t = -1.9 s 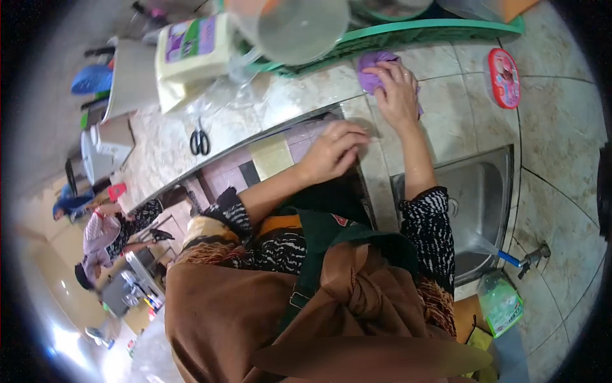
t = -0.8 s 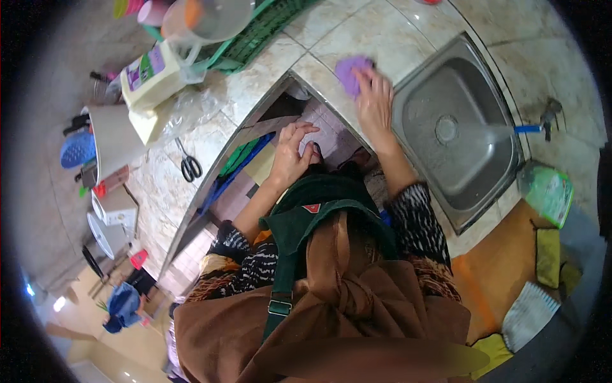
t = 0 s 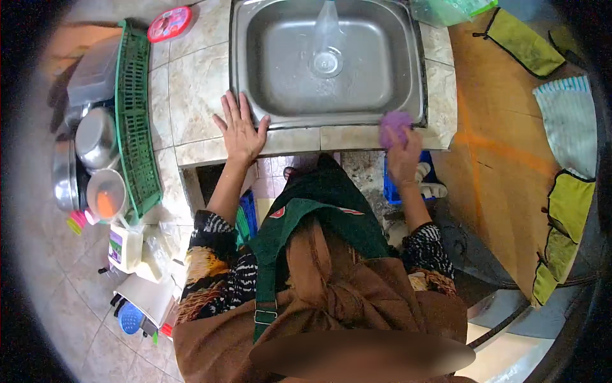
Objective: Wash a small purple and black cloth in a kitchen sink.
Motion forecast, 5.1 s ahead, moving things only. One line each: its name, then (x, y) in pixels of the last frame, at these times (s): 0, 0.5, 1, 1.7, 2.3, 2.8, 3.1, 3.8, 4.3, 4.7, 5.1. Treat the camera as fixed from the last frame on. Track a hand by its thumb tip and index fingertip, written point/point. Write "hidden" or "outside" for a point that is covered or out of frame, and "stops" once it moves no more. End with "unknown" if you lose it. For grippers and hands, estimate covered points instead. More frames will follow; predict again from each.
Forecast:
purple and black cloth: (396, 129) (431, 49) (409, 39) (270, 14) (240, 86) (336, 115) (403, 73) (360, 47) (274, 20) (260, 85) (391, 99)
left hand: (265, 116)/(241, 93) (270, 112)/(251, 85) (265, 114)/(247, 87) (267, 116)/(247, 89) (254, 107)/(225, 89) (261, 107)/(249, 87) (261, 108)/(250, 87) (261, 112)/(250, 90) (257, 115)/(246, 93) (256, 107)/(243, 85) (259, 107)/(243, 86)
right hand: (395, 144)/(391, 128) (438, 60)/(445, 53) (411, 46)/(417, 39) (272, 21)/(280, 4) (247, 92)/(238, 81) (352, 121)/(341, 112) (408, 83)/(403, 69) (359, 49)/(367, 44) (268, 25)/(284, 14) (263, 96)/(267, 77) (391, 103)/(388, 94)

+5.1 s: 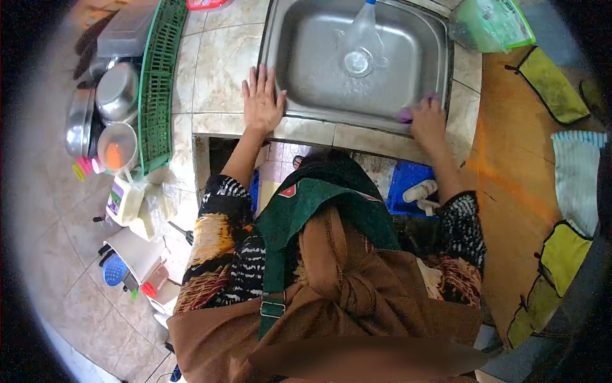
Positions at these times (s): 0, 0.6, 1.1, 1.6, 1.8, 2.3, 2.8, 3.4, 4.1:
purple and black cloth: (414, 111) (346, 90) (333, 32) (358, 109) (426, 104) (332, 61) (335, 53) (346, 70) (325, 65)
left hand: (284, 90)/(273, 66) (280, 93)/(271, 68) (282, 90)/(276, 67) (332, 108)/(332, 97) (360, 71)/(361, 70) (339, 44)/(338, 50) (327, 44)/(326, 59) (349, 51)/(357, 57) (313, 61)/(327, 65)
right hand: (413, 115)/(412, 106) (351, 100)/(345, 91) (321, 44)/(326, 29) (363, 119)/(366, 103) (419, 122)/(424, 108) (350, 47)/(350, 36) (345, 48)/(347, 49) (356, 54)/(356, 56) (292, 74)/(296, 66)

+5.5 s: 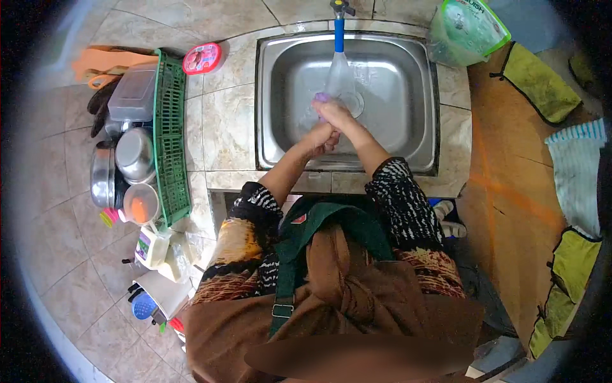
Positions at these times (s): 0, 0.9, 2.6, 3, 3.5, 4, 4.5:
purple and black cloth: (322, 109) (345, 108) (331, 125) (343, 105) (337, 113) (337, 97) (306, 106)
left hand: (342, 123)/(336, 131) (318, 107)/(327, 112) (314, 107)/(313, 102) (293, 102)/(298, 100) (334, 100)/(333, 100) (336, 87)/(340, 79) (299, 106)/(306, 109)
right hand: (311, 101)/(313, 101) (351, 100)/(343, 94) (352, 106)/(352, 101) (381, 72)/(372, 69) (316, 79)/(320, 76) (362, 81)/(354, 82) (321, 79)/(320, 79)

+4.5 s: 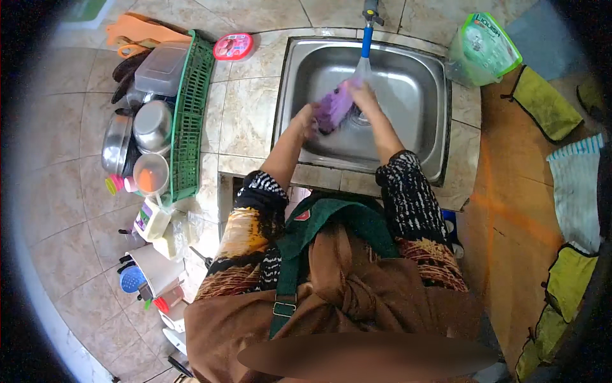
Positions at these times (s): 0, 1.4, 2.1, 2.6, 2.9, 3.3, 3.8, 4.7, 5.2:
purple and black cloth: (333, 107) (346, 132) (368, 130) (385, 114) (394, 110) (380, 121) (362, 135) (362, 118) (362, 123)
left hand: (326, 106)/(332, 110) (360, 140)/(355, 145) (369, 126)/(371, 119) (369, 129)/(375, 118) (388, 117)/(394, 103) (381, 128)/(391, 111) (371, 102)/(377, 101) (357, 99)/(369, 105) (361, 112)/(370, 115)
right hand: (351, 85)/(350, 85) (335, 113)/(337, 122) (345, 99)/(345, 97) (327, 108)/(328, 109) (344, 115)/(350, 114) (357, 91)/(361, 89) (349, 110)/(347, 113) (366, 100)/(364, 104) (374, 119)/(360, 101)

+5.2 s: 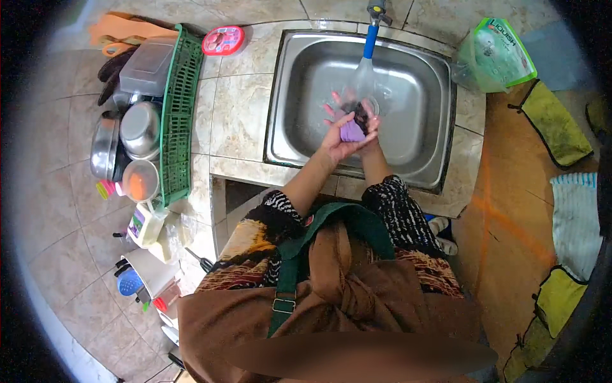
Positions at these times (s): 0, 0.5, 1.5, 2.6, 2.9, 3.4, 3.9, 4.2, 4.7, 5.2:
purple and black cloth: (354, 123) (328, 128) (328, 103) (355, 119) (348, 118) (343, 124) (339, 127) (351, 123) (334, 110) (347, 109)
left hand: (352, 112)/(362, 114) (342, 140)/(334, 144) (323, 99)/(322, 99) (356, 114)/(365, 118) (351, 116)/(360, 113) (359, 136)/(351, 139) (351, 136)/(342, 136) (341, 118)/(337, 117) (333, 96)/(337, 89) (310, 78)/(317, 67)
right hand: (367, 118)/(351, 98) (317, 108)/(318, 116) (350, 121)/(354, 110) (353, 98)/(344, 103) (355, 98)/(334, 97) (330, 103)/(335, 113) (335, 109)/(338, 112) (364, 118)/(362, 112) (348, 115)/(352, 97) (371, 110)/(371, 103)

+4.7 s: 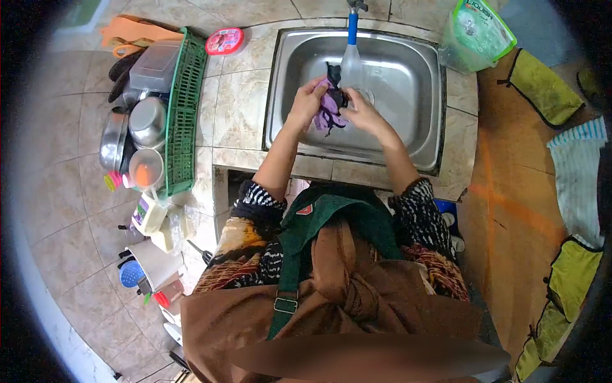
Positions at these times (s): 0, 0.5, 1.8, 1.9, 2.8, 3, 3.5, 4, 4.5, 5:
purple and black cloth: (330, 100) (341, 96) (341, 99) (341, 102) (360, 116) (332, 114) (348, 115) (337, 118) (336, 114) (362, 108)
left hand: (327, 84)/(331, 79) (304, 67)/(310, 58) (332, 75)/(330, 61) (334, 83)/(340, 88) (341, 107)/(349, 115) (333, 104)/(351, 112) (359, 119)/(361, 119) (355, 133)/(349, 138) (347, 127)/(337, 120) (359, 108)/(360, 94)
right hand: (344, 105)/(347, 88) (364, 98)/(365, 92) (343, 82)/(349, 76) (343, 89)/(347, 89) (345, 95)/(345, 98) (315, 117)/(315, 117) (361, 95)/(342, 98) (324, 102)/(326, 109) (328, 95)/(328, 101) (324, 83)/(327, 88)

